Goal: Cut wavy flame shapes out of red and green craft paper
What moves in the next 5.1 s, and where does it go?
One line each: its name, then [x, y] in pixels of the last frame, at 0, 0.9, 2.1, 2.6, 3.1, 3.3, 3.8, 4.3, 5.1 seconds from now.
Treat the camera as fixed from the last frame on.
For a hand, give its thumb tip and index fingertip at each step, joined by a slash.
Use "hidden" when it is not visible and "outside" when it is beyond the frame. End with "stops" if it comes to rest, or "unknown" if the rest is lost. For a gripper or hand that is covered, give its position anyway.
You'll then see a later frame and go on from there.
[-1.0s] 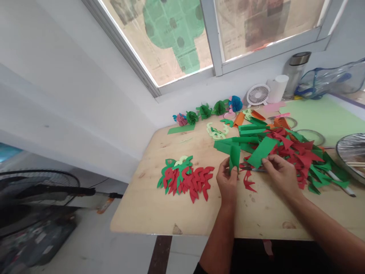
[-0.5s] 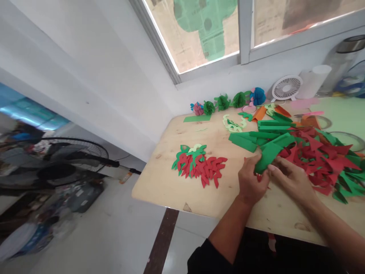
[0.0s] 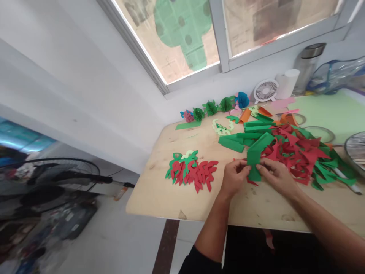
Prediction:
green folded paper strip: [254, 164] [228, 147] [226, 140] [239, 143] [225, 142] stops
dark-handled scissors: hidden [253, 161] [251, 154] [260, 147] [251, 152] [247, 155] stops
left hand: [251, 166]/[250, 166] [228, 150]/[225, 154] [229, 142]/[228, 143] [243, 144]/[243, 147] [233, 142]/[234, 143] [233, 142]/[233, 143] [236, 142]/[236, 147] stops
right hand: [258, 164]/[258, 171] [261, 162]/[259, 164] [249, 144]/[246, 152] [249, 144]/[254, 150] [250, 145]/[245, 154] [244, 148]/[241, 158] [243, 148]/[245, 162] stops

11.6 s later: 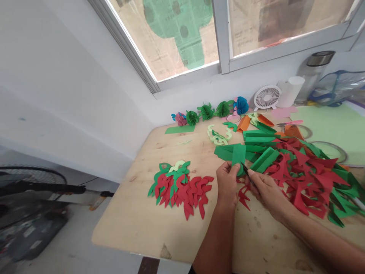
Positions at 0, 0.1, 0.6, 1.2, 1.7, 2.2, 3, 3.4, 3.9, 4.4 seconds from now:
green folded paper strip: [238, 158] [239, 158] [239, 158] [240, 159] [239, 158] [240, 159] [248, 162] [246, 164] stops
left hand: [241, 163]/[239, 167] [241, 163]/[239, 167] [240, 162]/[237, 167] [240, 162]/[237, 168] [239, 162]/[237, 167] [245, 164]/[241, 166] [256, 171]/[250, 173] [248, 165]/[245, 168] stops
right hand: [248, 170]/[249, 186] [248, 170]/[249, 186] [247, 170]/[248, 185] [247, 171]/[248, 186] [246, 171]/[248, 186] [249, 169]/[257, 185] [259, 164]/[264, 184] [257, 164]/[262, 185] [252, 168]/[261, 188] [251, 168]/[260, 188]

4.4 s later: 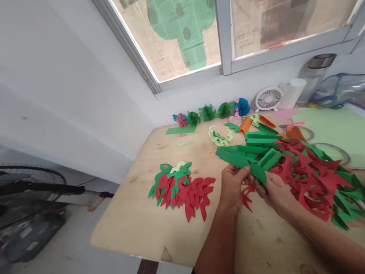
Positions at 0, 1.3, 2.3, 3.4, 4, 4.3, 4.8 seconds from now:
green folded paper strip: [248, 165] [248, 164] [248, 166] [248, 169] [245, 169] [243, 170] [244, 172]
dark-handled scissors: hidden [257, 180] hidden hidden [252, 169] [250, 171] [250, 171]
left hand: [251, 167]/[250, 168] [253, 166]/[251, 169] [248, 164]/[247, 166] [246, 164]/[245, 163] [244, 164]/[241, 166] stops

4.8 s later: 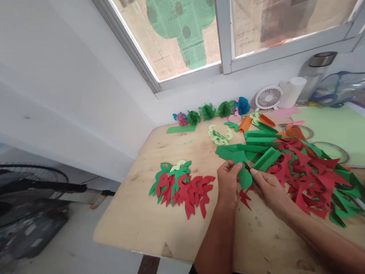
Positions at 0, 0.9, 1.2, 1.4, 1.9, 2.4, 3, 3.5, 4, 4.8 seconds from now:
green folded paper strip: [243, 170] [243, 171] [243, 171] [244, 172] [245, 173] [246, 175] [247, 177] [247, 178] [247, 179] [239, 170]
left hand: [243, 164]/[239, 166] [246, 163]/[242, 166] [244, 163]/[240, 166] [246, 164]/[241, 167] [245, 164]/[241, 168] [245, 164]/[241, 167] [246, 165]/[242, 168] [247, 165]/[244, 169] [247, 166]/[244, 170] [234, 158]/[232, 163]
right hand: [249, 169]/[257, 186] [249, 169]/[257, 186] [249, 170]/[255, 186] [250, 169]/[258, 186] [250, 169]/[258, 185] [250, 169]/[259, 184] [250, 169]/[260, 185] [250, 169]/[260, 184] [251, 168]/[262, 185] [242, 178]/[254, 187]

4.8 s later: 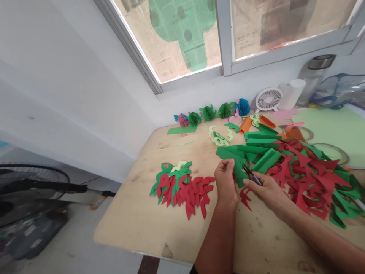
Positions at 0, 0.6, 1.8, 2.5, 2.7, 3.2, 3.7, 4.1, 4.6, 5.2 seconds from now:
green folded paper strip: [239, 170] [245, 164] [237, 160] stops
dark-handled scissors: [252, 175] [265, 162] [255, 178] [255, 177] [255, 177] [254, 176] [254, 176] [254, 176] [252, 173] [252, 173]
left hand: [234, 159]/[232, 164] [246, 163]/[246, 168] [241, 161]/[241, 161] [238, 160]/[241, 161] [238, 159]/[241, 161] [237, 160]/[240, 161] [238, 159]/[240, 161] [245, 161]/[245, 164] [249, 166]/[250, 169] [249, 168]/[249, 169]
right hand: [243, 179]/[254, 188] [260, 164]/[265, 178] [254, 170]/[250, 183] [253, 169]/[251, 184] [253, 169]/[251, 184] [253, 169]/[252, 184] [252, 170]/[252, 185] [252, 169]/[254, 186] [252, 170]/[255, 188] [252, 170]/[258, 188]

